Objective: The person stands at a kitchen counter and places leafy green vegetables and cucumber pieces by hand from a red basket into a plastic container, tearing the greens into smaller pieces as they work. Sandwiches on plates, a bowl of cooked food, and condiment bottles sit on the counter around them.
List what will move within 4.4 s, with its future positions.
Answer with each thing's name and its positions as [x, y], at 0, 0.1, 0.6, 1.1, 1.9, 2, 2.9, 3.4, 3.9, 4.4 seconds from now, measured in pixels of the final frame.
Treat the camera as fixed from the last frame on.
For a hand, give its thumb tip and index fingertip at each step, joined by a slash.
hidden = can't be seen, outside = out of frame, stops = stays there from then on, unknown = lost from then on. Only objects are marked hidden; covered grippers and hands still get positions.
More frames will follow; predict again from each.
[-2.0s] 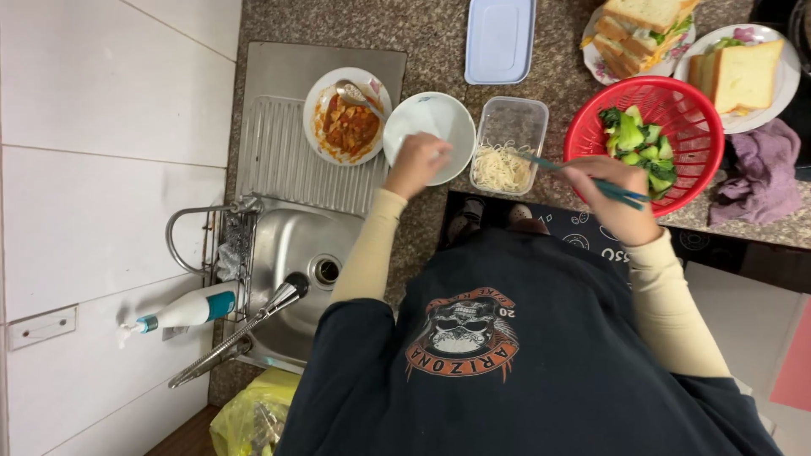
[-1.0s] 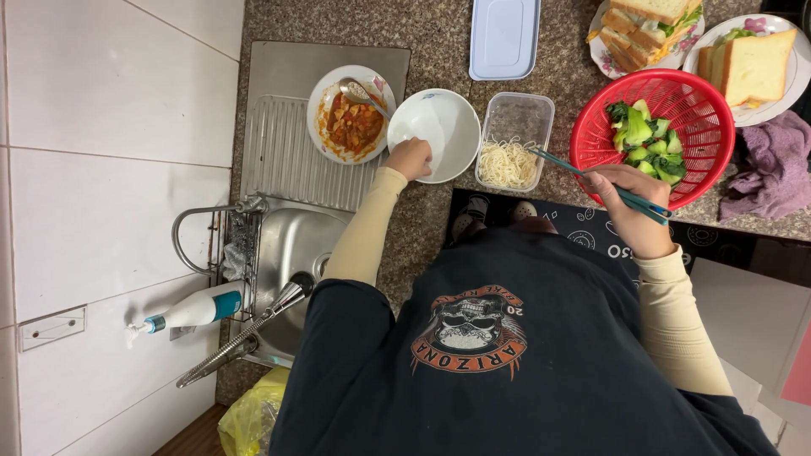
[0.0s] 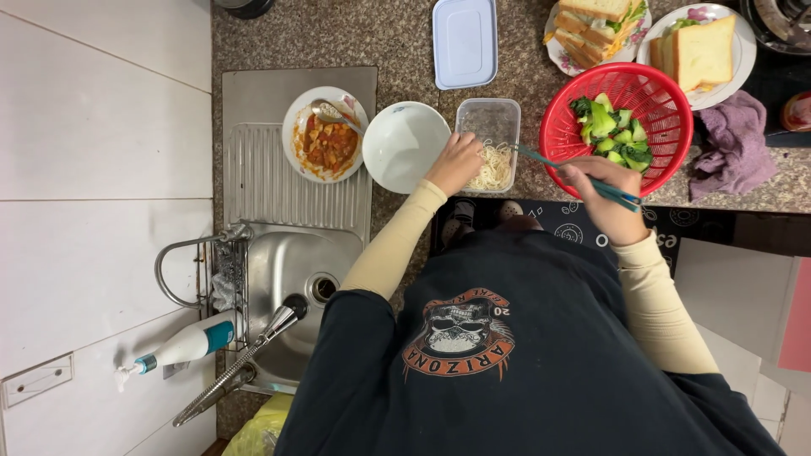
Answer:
white ceramic bowl: [407, 147] [407, 147] [407, 147] [407, 147] [407, 147] [407, 147] [378, 202] [326, 273] [308, 258] [322, 253]
pair of teal chopsticks: [577, 176] [568, 176] [530, 162] [507, 170] [562, 168] [560, 166] [474, 184] [406, 244] [406, 267] [396, 272]
left hand: [472, 172]/[470, 175] [471, 170]/[467, 179] [462, 161]/[466, 161] [471, 158]/[474, 153] [396, 144]/[396, 132] [369, 149]/[366, 136] [371, 235]/[372, 228] [336, 303]/[340, 296] [318, 279]/[325, 276] [337, 270]/[334, 263]
right hand: [568, 168]/[564, 166] [559, 169]/[554, 166] [519, 157]/[522, 153] [499, 172]/[500, 167] [553, 162]/[551, 157] [554, 159]/[551, 154] [467, 178]/[460, 177] [403, 238]/[398, 241] [397, 260]/[394, 261] [390, 267]/[388, 267]

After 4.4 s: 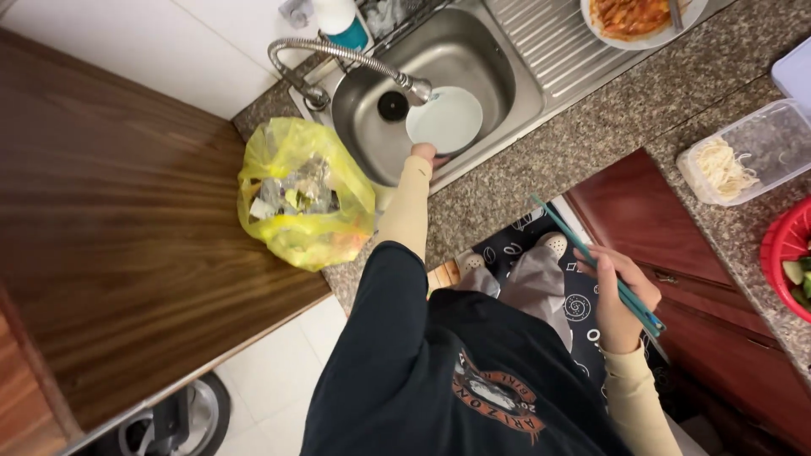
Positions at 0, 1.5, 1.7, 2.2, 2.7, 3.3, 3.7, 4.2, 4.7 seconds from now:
pair of teal chopsticks: [599, 266] [615, 261] [620, 262] [639, 263] [645, 259] [637, 251] stops
left hand: [432, 145]/[434, 136] [419, 106]/[420, 95] [426, 99]/[428, 96] [417, 119]/[394, 93] [353, 121]/[314, 106] [429, 102]/[413, 88] [410, 128]/[400, 113] [418, 118]/[409, 102] [419, 119]/[412, 93]
right hand: [603, 257]/[593, 251] [615, 253]/[606, 245] [623, 252]/[613, 245] [642, 252]/[633, 245] [649, 246]/[638, 239] [639, 241]/[629, 231] [643, 241]/[634, 232] [638, 241]/[630, 232] [640, 245]/[630, 237]

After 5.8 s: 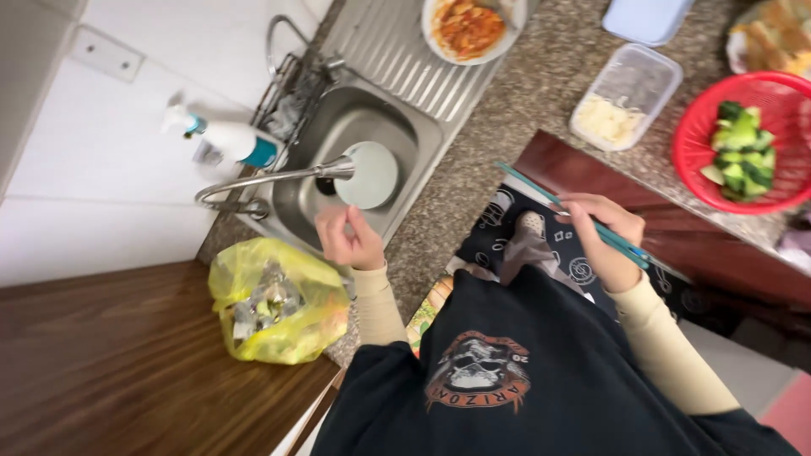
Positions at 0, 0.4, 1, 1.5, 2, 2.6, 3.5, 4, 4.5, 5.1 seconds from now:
pair of teal chopsticks: [575, 215] [585, 246] [785, 249] outside outside outside outside outside [807, 156] [787, 147]
clear plastic container of noodles: [626, 98] [626, 98] [626, 98] [626, 98] [667, 114] [697, 108] [769, 83] stops
bok choy piece with dark leaf: hidden hidden hidden hidden hidden outside outside outside [717, 103] [711, 101]
left hand: [350, 205]/[348, 208] [409, 168]/[400, 169] [578, 165]/[614, 117] [613, 144]/[607, 128] [633, 86]/[651, 77] [663, 73]/[674, 56] [708, 61]/[714, 52] [772, 86]/[802, 49] [670, 103]/[667, 100] [685, 106]/[682, 100]
right hand: [573, 206]/[563, 201] [585, 239]/[576, 234] [800, 247]/[787, 240] outside outside outside outside outside outside [783, 143]/[790, 151]

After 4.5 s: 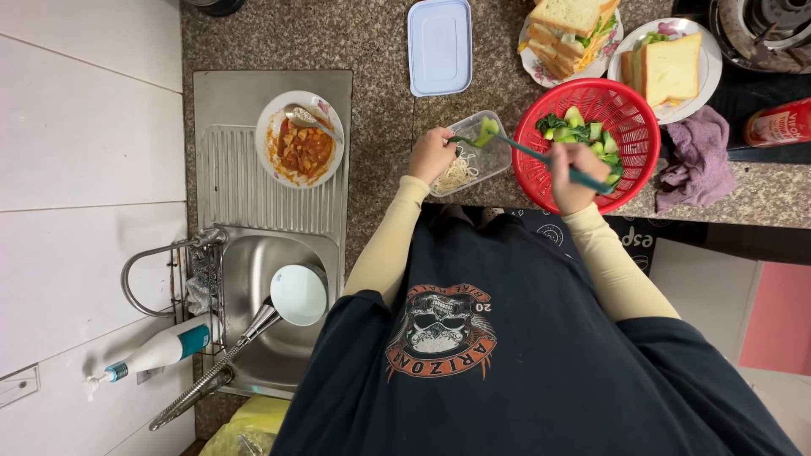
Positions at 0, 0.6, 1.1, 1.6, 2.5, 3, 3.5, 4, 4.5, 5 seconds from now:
pair of teal chopsticks: [551, 162] [525, 170] [552, 166] [664, 152] [549, 118] [567, 131] [571, 123] [575, 122] [582, 131] [580, 140]
bok choy piece with dark leaf: [483, 133] [475, 137] [474, 124] [484, 118] [505, 111] [503, 111] [507, 118] [505, 124] [511, 123] [513, 139]
left hand: [455, 143]/[455, 138] [467, 141]/[465, 133] [466, 124]/[477, 122] [481, 116]/[486, 106] [489, 111]/[500, 106] [500, 121]/[507, 101] [502, 133]/[509, 93] [497, 118]/[504, 101] [497, 114]/[505, 100] [501, 134]/[515, 120]
right hand: [556, 141]/[555, 151] [521, 168]/[528, 173] [546, 157]/[557, 169] [700, 112]/[654, 141] [509, 117]/[522, 98] [521, 126]/[523, 113] [526, 119]/[525, 109] [524, 125]/[526, 116] [528, 127]/[528, 119] [529, 134]/[530, 128]

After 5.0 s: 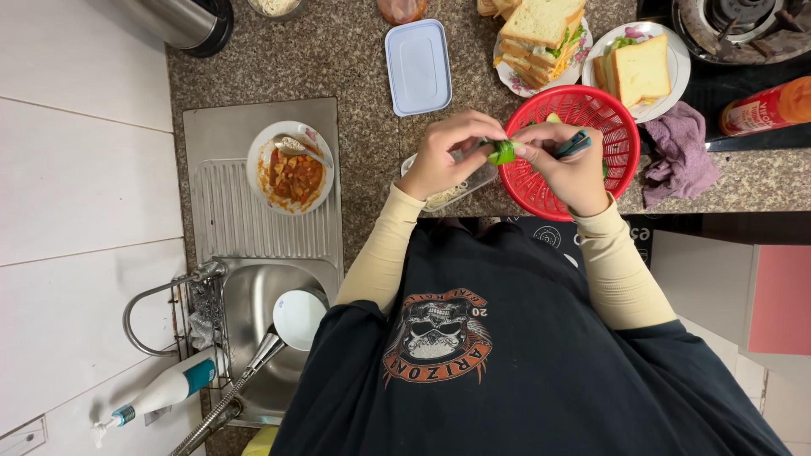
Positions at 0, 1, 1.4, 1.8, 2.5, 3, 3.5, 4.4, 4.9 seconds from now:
pair of teal chopsticks: [566, 148] [564, 164] [563, 153] [546, 153] [537, 165] [551, 172] [568, 162] [677, 192] [688, 207]
bok choy piece with dark leaf: [502, 152] [506, 144] [493, 140] [491, 140] [485, 146] [494, 143] [492, 145] [471, 150] [476, 138]
left hand: [489, 149]/[501, 136] [495, 144]/[507, 139] [470, 135]/[486, 149] [490, 154]/[501, 127] [480, 157]/[487, 135] [492, 158]/[496, 139] [486, 157]/[491, 141] [474, 154]/[470, 148] [472, 136]/[467, 132]
right hand: [517, 147]/[517, 141] [527, 135]/[525, 132] [514, 151]/[505, 142] [501, 152]/[504, 123] [508, 153]/[500, 140] [510, 153]/[513, 142] [513, 155]/[516, 146] [643, 163]/[669, 137] [658, 176]/[682, 155]

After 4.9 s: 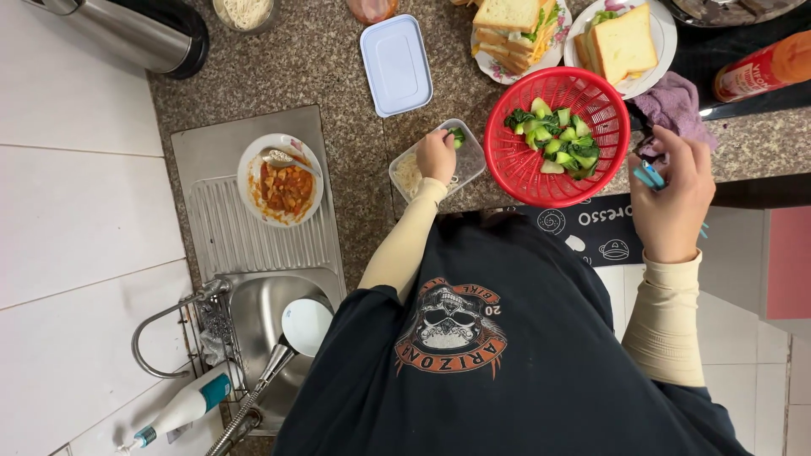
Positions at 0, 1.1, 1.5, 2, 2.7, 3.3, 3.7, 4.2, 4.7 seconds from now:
pair of teal chopsticks: [668, 194] [624, 185] [612, 190] [631, 170] [556, 114] [565, 77] [399, 90] [393, 86] [393, 86]
bok choy piece with dark leaf: [456, 137] [421, 165] [412, 173] [405, 170] hidden hidden [380, 179] [380, 179] hidden
light green bok choy piece: hidden hidden hidden [538, 116] [520, 119] [419, 157] [356, 201] [363, 179] [466, 143]
left hand: [452, 135]/[448, 132] [421, 172]/[418, 160] [405, 178]/[405, 170] [403, 178]/[402, 176] [434, 159]/[432, 149] [417, 165]/[415, 157] [353, 203]/[354, 196] [361, 185]/[364, 174] [451, 149]/[450, 127]
right hand: [636, 164]/[657, 141] [587, 161]/[596, 137] [572, 168]/[579, 143] [576, 150]/[578, 140] [534, 122]/[540, 114] [530, 57]/[521, 67] [398, 106]/[396, 102] [389, 137]/[379, 126] [472, 154]/[475, 136]

